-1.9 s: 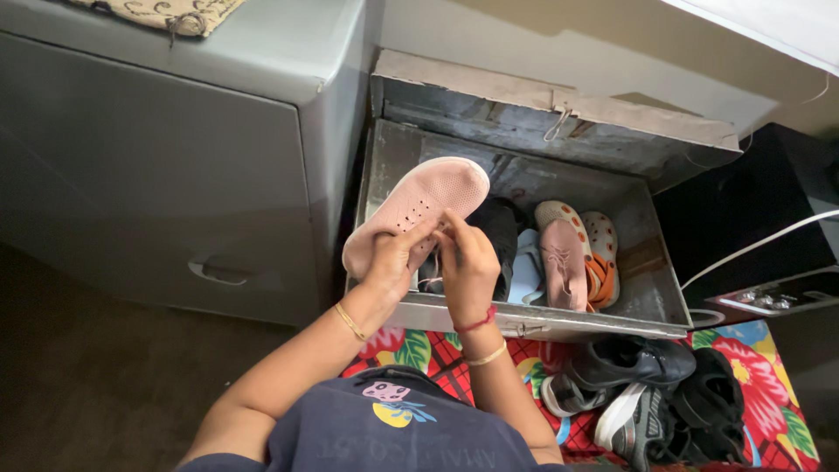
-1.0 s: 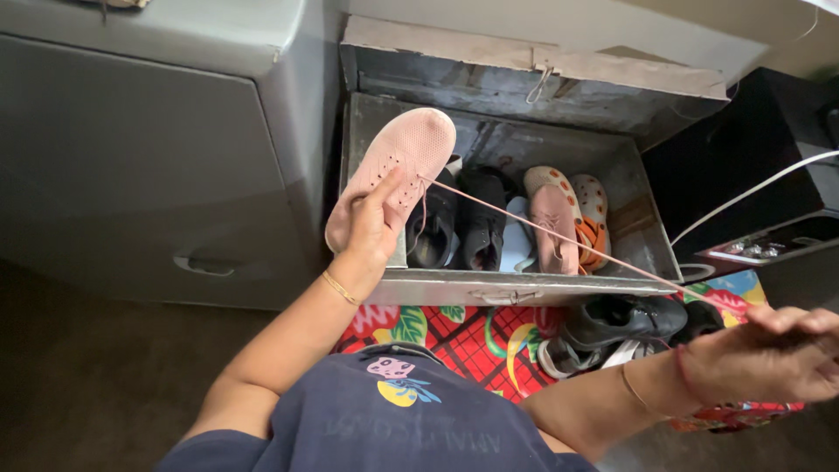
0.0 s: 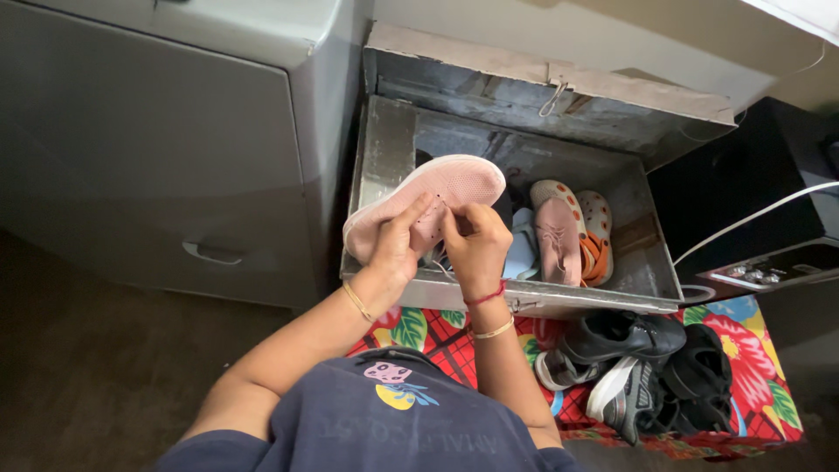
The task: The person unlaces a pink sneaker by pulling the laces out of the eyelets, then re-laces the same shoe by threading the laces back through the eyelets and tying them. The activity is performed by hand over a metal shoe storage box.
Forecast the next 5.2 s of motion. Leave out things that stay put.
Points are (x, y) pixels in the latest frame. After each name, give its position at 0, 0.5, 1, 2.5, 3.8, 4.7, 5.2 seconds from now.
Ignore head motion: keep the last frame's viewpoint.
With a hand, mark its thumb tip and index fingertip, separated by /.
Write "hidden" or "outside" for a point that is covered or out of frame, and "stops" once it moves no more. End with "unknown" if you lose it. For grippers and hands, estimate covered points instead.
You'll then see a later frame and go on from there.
pink knit sneaker: (423, 205) (424, 207) (423, 212) (386, 246) (378, 207) (383, 193) (382, 201)
pink shoelace: (443, 220) (437, 235) (441, 229) (438, 220) (306, 183) (363, 173) (363, 179)
left hand: (424, 200)/(429, 195) (429, 203)/(434, 201) (435, 211)/(440, 209) (465, 176)/(463, 199) (274, 163)/(280, 168) (353, 189)/(351, 188) (350, 197)/(347, 193)
right hand: (447, 211)/(455, 214) (445, 210)/(453, 213) (453, 221)/(455, 215) (483, 173)/(486, 167) (409, 174)/(380, 180) (399, 197)/(384, 192) (394, 204)/(388, 197)

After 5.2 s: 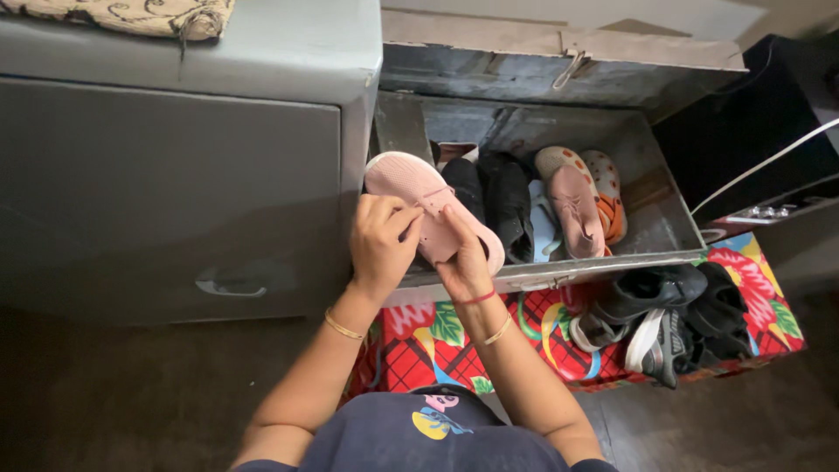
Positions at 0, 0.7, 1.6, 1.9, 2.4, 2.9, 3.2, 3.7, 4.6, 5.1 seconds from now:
pink knit sneaker: (434, 210) (437, 215) (442, 213) (446, 217) (428, 206) (432, 210) (432, 210) (440, 203) (434, 222) (465, 222)
pink shoelace: (430, 197) (433, 209) (440, 205) (447, 205) (368, 322) (460, 237) (481, 240) (452, 166) (516, 245) (484, 237)
left hand: (417, 217)/(416, 214) (413, 231)/(418, 225) (421, 221)/(429, 208) (437, 214)/(429, 209) (304, 427)/(312, 369) (494, 311)/(492, 299) (561, 352)/(564, 344) (457, 207)/(427, 195) (411, 196)/(412, 194) (458, 218)/(455, 210)
right hand: (448, 212)/(436, 204) (441, 217)/(436, 213) (440, 216)/(432, 207) (456, 212)/(433, 201) (449, 184)/(423, 180) (493, 195)/(482, 194) (456, 176)/(446, 166) (498, 158)/(482, 172) (621, 174)/(612, 155) (528, 187)/(516, 178)

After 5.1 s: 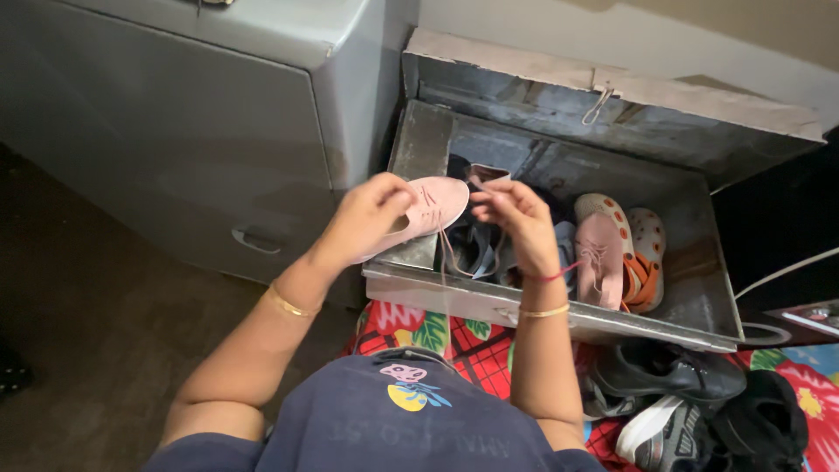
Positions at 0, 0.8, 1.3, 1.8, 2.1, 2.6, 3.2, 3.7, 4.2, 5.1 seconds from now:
pink knit sneaker: (414, 212) (393, 216) (400, 217) (402, 223) (405, 226) stops
left hand: (405, 206)/(409, 200) (413, 188)/(434, 190) (418, 205)/(422, 211) (423, 211)/(428, 217) (433, 225)/(443, 224) (432, 224)/(442, 232) (431, 226)/(442, 226) (436, 227)/(444, 226) (432, 227)/(441, 229) (436, 228)/(441, 239)
right hand: (499, 198)/(490, 187) (433, 197)/(431, 198) (441, 216)/(446, 207) (438, 221)/(443, 222) (445, 226)/(451, 229) (446, 235)/(448, 231) (450, 234)/(452, 231) (453, 230)/(459, 210) (451, 236)/(453, 231) (447, 228)/(448, 222)

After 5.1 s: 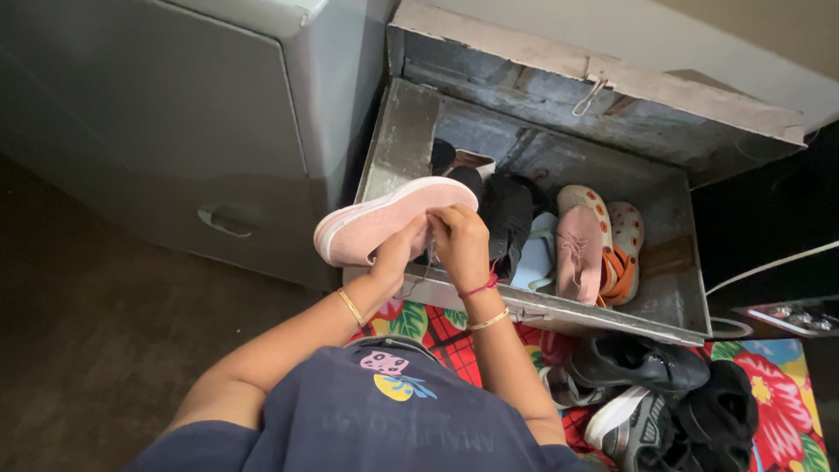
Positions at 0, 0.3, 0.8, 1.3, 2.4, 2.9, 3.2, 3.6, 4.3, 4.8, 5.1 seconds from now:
pink knit sneaker: (393, 216) (390, 217) (392, 202) (374, 197) (396, 188) (392, 194) (386, 199) stops
pink shoelace: (430, 239) (433, 225) (544, 198) (450, 199) (277, 169) (326, 168) (365, 183) (368, 187) stops
left hand: (420, 217)/(425, 228) (416, 209)/(425, 209) (404, 168)/(423, 171) (457, 218)/(472, 201) (204, 168)/(213, 162) (301, 180)/(303, 172) (352, 208)/(355, 203) (353, 204)/(347, 214) (354, 200)/(349, 205) (355, 201)/(350, 204) (360, 206)/(359, 202)
right hand: (432, 217)/(433, 211) (468, 188)/(466, 187) (739, 248)/(726, 243) (501, 195)/(502, 185) (416, 211)/(427, 217) (422, 189)/(412, 180) (412, 204)/(406, 197) (405, 205)/(400, 198) (407, 208)/(402, 203) (399, 206)/(398, 199) (399, 203)/(396, 198)

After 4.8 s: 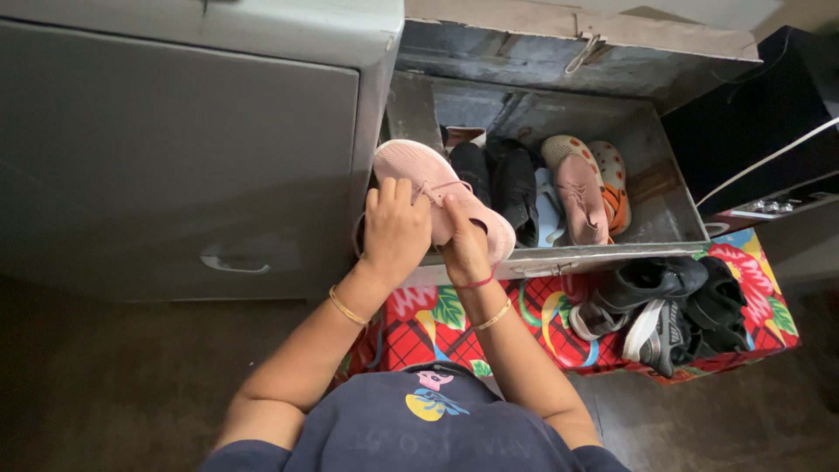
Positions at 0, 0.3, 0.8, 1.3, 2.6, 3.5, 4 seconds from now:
pink knit sneaker: (443, 199) (445, 200) (446, 198) (451, 202) (434, 195) (470, 190) (460, 208)
pink shoelace: (435, 190) (437, 188) (442, 190) (449, 194) (493, 261) (444, 163) (496, 178)
left hand: (426, 206)/(421, 210) (430, 209)/(426, 206) (431, 209)/(426, 207) (437, 203)/(432, 200) (518, 397)/(523, 390) (473, 197)/(437, 180) (423, 181)/(421, 163)
right hand: (452, 199)/(440, 192) (451, 197)/(439, 192) (454, 202)/(444, 196) (450, 204)/(439, 199) (465, 170)/(439, 170) (481, 159)/(477, 160) (545, 155)/(534, 163)

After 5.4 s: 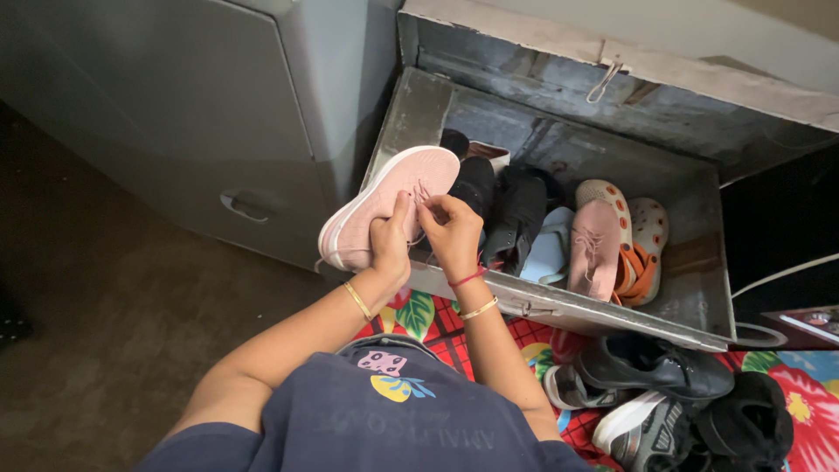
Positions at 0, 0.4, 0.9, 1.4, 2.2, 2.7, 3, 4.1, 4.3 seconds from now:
pink knit sneaker: (387, 206) (390, 209) (393, 211) (387, 210) (385, 210) (389, 204) (371, 188) stops
pink shoelace: (422, 197) (424, 202) (425, 213) (417, 208) (423, 215) (459, 174) (423, 176) (403, 170) (438, 189)
left hand: (401, 194)/(415, 213) (407, 202)/(417, 217) (407, 208)/(415, 212) (405, 208)/(413, 212) (394, 192)/(410, 197) (382, 154)/(411, 163) (412, 174)/(409, 145) (343, 134)/(340, 134) (348, 145)/(345, 140)
right hand: (422, 205)/(428, 202) (422, 208)/(427, 205) (422, 220)/(427, 215) (416, 210)/(420, 207) (441, 182)/(439, 183) (555, 178)/(557, 174) (467, 178)/(470, 174) (438, 208)/(457, 201) (508, 197)/(506, 179)

